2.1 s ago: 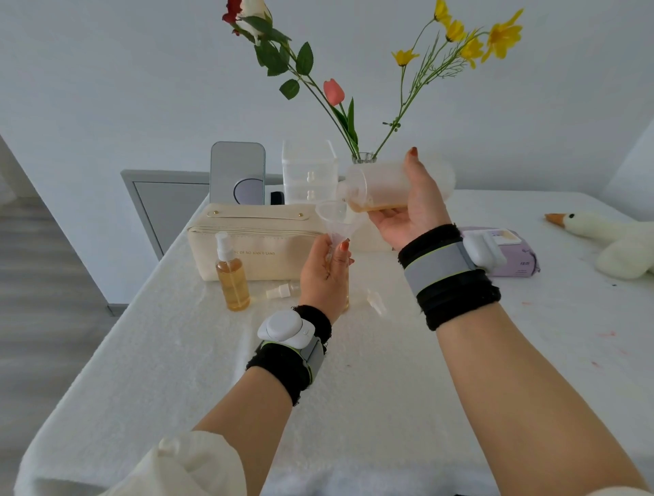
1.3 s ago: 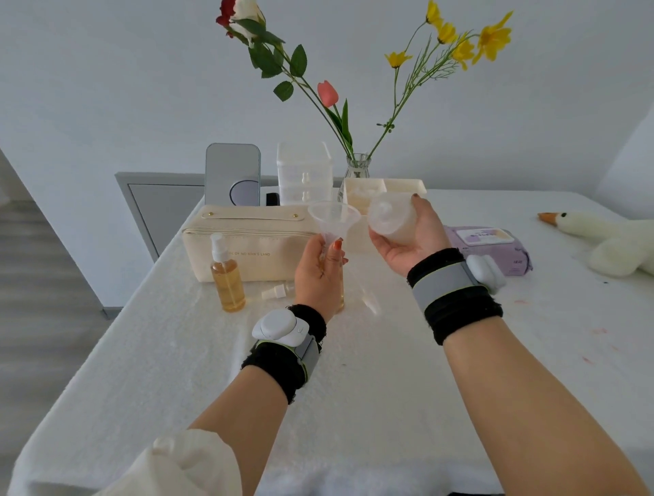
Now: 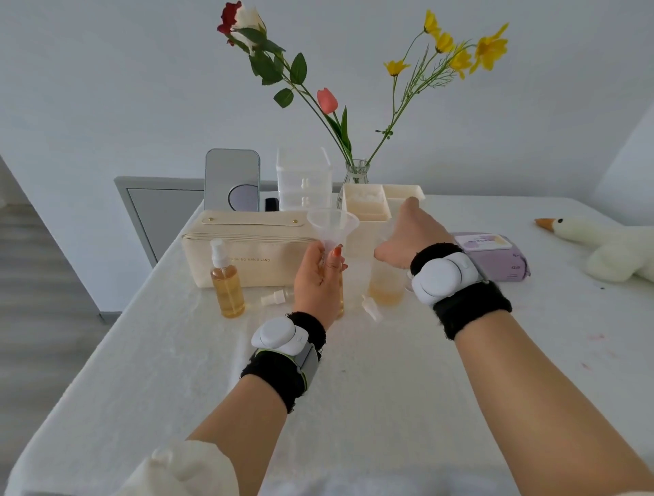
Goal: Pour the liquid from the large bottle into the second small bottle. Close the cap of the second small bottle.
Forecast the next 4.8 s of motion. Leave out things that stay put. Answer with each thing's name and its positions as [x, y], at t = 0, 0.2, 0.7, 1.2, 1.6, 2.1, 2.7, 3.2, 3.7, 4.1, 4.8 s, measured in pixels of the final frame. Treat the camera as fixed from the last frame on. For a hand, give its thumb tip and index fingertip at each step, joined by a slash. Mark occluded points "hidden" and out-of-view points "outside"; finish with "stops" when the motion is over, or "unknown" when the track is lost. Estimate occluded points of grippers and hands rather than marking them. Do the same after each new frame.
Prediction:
clear plastic funnel: [332, 227] [333, 227] [334, 226] [336, 219] [340, 214] [340, 213] [346, 209] [351, 203] [355, 201] [398, 171] [387, 199]
small bottle of amber liquid: [338, 291] [339, 291] [339, 291] [333, 280] stops
left hand: [335, 245]/[341, 250] [337, 247]/[341, 253] [341, 249]/[340, 260] [357, 282]/[335, 259] [356, 284]/[339, 272] stops
right hand: [385, 246]/[406, 214] [379, 247]/[411, 219] [344, 239]/[348, 231] [360, 224]/[350, 221] [365, 215]/[355, 212] [367, 218]/[355, 213] [374, 210]/[362, 205] [376, 206]/[366, 202] [378, 206]/[369, 202] [419, 178]/[417, 174] [417, 181]/[399, 205]

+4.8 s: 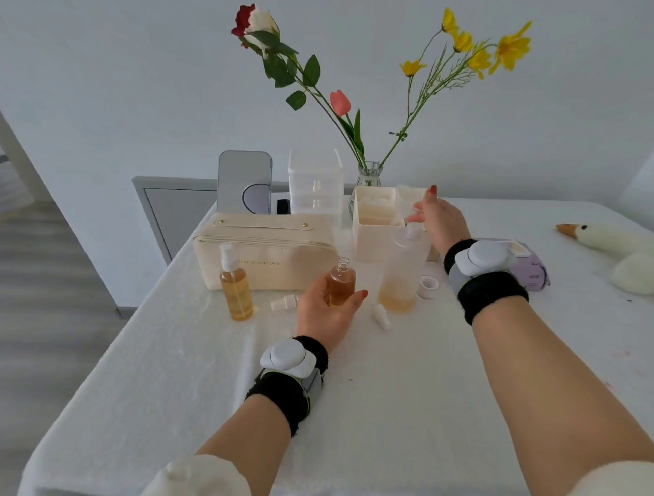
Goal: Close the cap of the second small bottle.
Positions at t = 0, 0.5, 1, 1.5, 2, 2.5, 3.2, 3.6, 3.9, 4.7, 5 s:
clear plastic funnel: [399, 205] [379, 210] stops
white spray cap with tube: [381, 317] [381, 317] [383, 308] [392, 301] [412, 245] [400, 219] [353, 245] [343, 259] stops
right hand: [431, 186]/[412, 210] [450, 185]/[417, 209] [387, 302]/[397, 304] [383, 297]/[394, 297] [407, 248]/[409, 238] [410, 228]/[396, 210] [363, 251]/[344, 236] [352, 265]/[334, 255] [332, 260]/[348, 256] [333, 251]/[348, 245] [334, 253]/[345, 252]

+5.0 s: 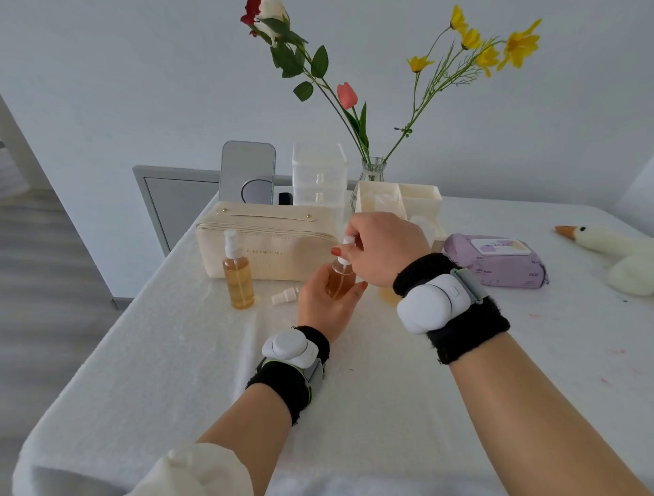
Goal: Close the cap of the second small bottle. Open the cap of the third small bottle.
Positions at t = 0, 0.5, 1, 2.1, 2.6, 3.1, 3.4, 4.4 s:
small bottle of amber liquid: [340, 280] [340, 280] [341, 281] [340, 280] [342, 280] [344, 282] [345, 274] [279, 275]
white spray cap with tube: [347, 245] [348, 245] [349, 246] [349, 245] [354, 245] [355, 236] [353, 229] [279, 234]
small white spray cap: [284, 297] [284, 297] [284, 297] [284, 297] [284, 297] hidden hidden [326, 315]
left hand: [363, 281]/[352, 279] [363, 281]/[351, 279] [363, 281]/[352, 278] [361, 281]/[354, 281] [349, 293]/[354, 265] [306, 298]/[300, 285] [318, 289]/[301, 279] [335, 308]/[331, 323]
right hand: [339, 242]/[350, 243] [336, 251]/[344, 233] [347, 257]/[333, 236] [332, 250]/[349, 253] [341, 246]/[355, 254] [345, 241]/[354, 242] [351, 234]/[352, 237] [271, 243]/[286, 236]

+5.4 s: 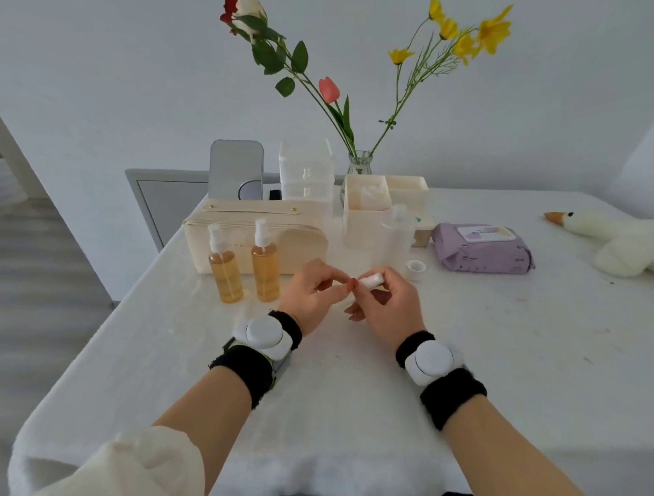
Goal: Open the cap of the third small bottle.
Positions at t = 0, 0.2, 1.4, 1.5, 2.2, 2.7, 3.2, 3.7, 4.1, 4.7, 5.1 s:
tiny clear bottle: [340, 289] [338, 296] [339, 293] [339, 293] [335, 290] [335, 290] [335, 290] [335, 288] [337, 290] [332, 284] [329, 277]
small white spray cap: [370, 281] [373, 283] [374, 292] [373, 292] [369, 289] [368, 290] [372, 289] [374, 289] [377, 287] [392, 282] [409, 288]
left hand: [352, 283]/[352, 284] [353, 309]/[347, 287] [341, 297]/[335, 288] [340, 296]/[334, 287] [343, 298]/[336, 283] [342, 298]/[336, 282] [342, 297]/[336, 282] [341, 298]/[333, 276] [344, 303]/[341, 277] [333, 293]/[332, 275] [325, 285]/[325, 272]
right hand: [354, 282]/[362, 287] [358, 279]/[367, 292] [371, 290]/[368, 287] [371, 291]/[366, 287] [370, 278]/[368, 288] [374, 281]/[370, 287] [369, 286]/[369, 283] [371, 288]/[369, 280] [364, 285]/[371, 277] [381, 284]/[376, 269] [395, 288]/[391, 276]

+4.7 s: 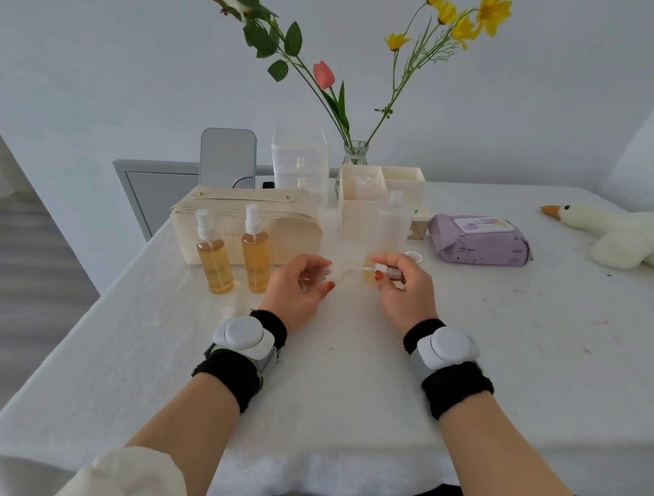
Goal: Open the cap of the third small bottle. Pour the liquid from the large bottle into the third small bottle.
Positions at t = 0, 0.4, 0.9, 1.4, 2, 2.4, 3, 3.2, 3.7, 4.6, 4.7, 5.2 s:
clear plastic funnel: [366, 186] [366, 186] [366, 186] [366, 186] [366, 186] [366, 186] [366, 186] [366, 186] [370, 182] [356, 182] [353, 192] [338, 234]
tiny clear bottle: [325, 274] [322, 266] [311, 260] [309, 263] [328, 265] [358, 271] [358, 267] [358, 267] [357, 267] [345, 271] [345, 272] [336, 273]
small white spray cap: [387, 271] [405, 277] [352, 276] [331, 273] hidden hidden hidden hidden hidden hidden hidden hidden
left hand: [326, 283]/[326, 265] [318, 275]/[318, 261] [321, 271]/[311, 258] [322, 276]/[309, 261] [345, 280]/[331, 263] [372, 284]/[358, 270] [376, 288]/[358, 270] [374, 288]/[357, 270] [374, 287]/[357, 269] [357, 281]/[352, 260] [356, 282]/[349, 261] [360, 262]/[342, 280]
right hand: [377, 273]/[371, 258] [391, 278]/[387, 266] [344, 277]/[350, 269] [327, 272]/[325, 262] [372, 234]/[374, 250] [437, 211]/[428, 226] [388, 207]/[390, 191] [383, 208]/[382, 188] [383, 185]/[379, 184] [373, 172]/[367, 176] [369, 185]/[363, 189] [352, 238]/[349, 238]

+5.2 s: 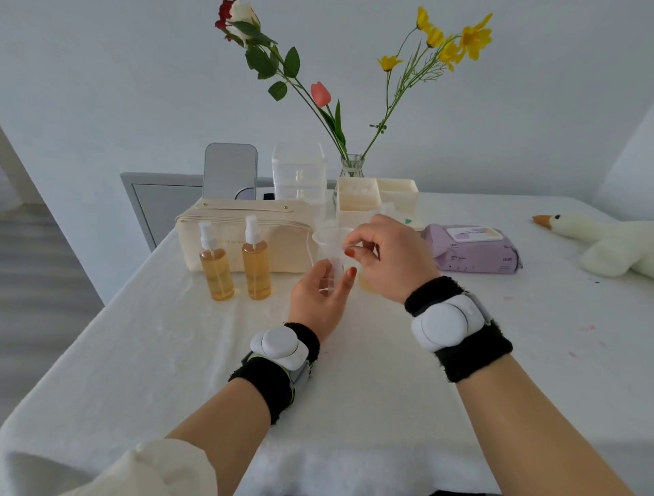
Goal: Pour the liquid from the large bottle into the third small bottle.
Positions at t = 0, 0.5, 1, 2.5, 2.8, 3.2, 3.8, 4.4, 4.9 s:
large frosted bottle: [380, 220] [380, 220] [381, 244] [363, 191] [354, 189] [352, 191] [344, 201] stops
left hand: [354, 270]/[337, 287] [345, 264]/[330, 287] [345, 263]/[333, 281] [340, 265]/[326, 287] stops
right hand: [346, 247]/[343, 247] [398, 245]/[414, 223] [352, 255]/[391, 235] [390, 197]/[349, 181] [380, 194]/[344, 180] [374, 197]/[343, 184] [370, 205]/[336, 192] [370, 200]/[339, 189] [365, 189]/[338, 188]

